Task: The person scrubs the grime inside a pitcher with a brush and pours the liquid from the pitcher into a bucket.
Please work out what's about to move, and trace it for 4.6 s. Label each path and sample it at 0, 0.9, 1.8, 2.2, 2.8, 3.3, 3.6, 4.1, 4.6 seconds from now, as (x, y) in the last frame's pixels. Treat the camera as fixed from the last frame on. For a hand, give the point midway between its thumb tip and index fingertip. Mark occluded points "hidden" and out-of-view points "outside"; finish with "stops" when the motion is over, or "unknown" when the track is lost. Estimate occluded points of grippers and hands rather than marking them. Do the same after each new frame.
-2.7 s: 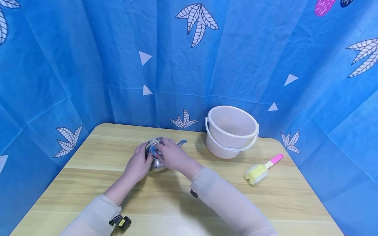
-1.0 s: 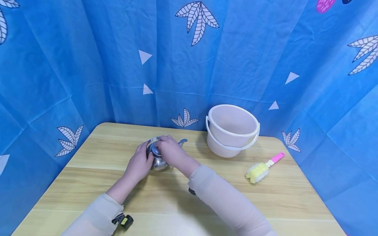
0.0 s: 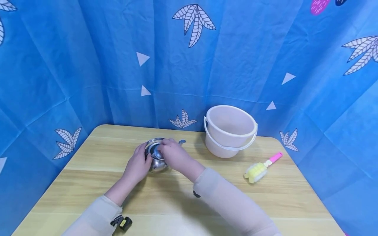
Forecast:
round steel teapot lid: (160, 151) (167, 158) (179, 163) (184, 166) (193, 168) (200, 172) (204, 175) (208, 178) (211, 183)
right hand: (158, 153) (163, 158) (174, 164) (180, 167) (190, 170) (197, 175) (201, 177) (207, 180) (210, 183)

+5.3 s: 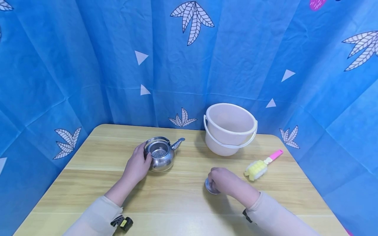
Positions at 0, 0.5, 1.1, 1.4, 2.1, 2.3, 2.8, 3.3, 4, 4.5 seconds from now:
right hand: (212, 185) (211, 188) (211, 189) (211, 189) (211, 188) (211, 187) (212, 185) (211, 182) (206, 177) (201, 173)

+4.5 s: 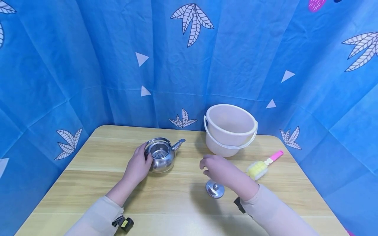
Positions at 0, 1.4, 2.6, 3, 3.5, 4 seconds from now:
right hand: (201, 174) (188, 165) (177, 161) (173, 161) (169, 162) (166, 162)

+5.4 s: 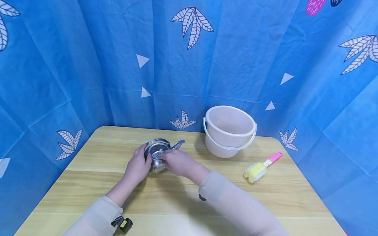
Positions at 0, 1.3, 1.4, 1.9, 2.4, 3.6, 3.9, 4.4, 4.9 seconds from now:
right hand: (159, 163) (156, 162) (156, 162) (155, 161) (155, 161) (155, 160) (154, 159) (154, 158) (153, 156)

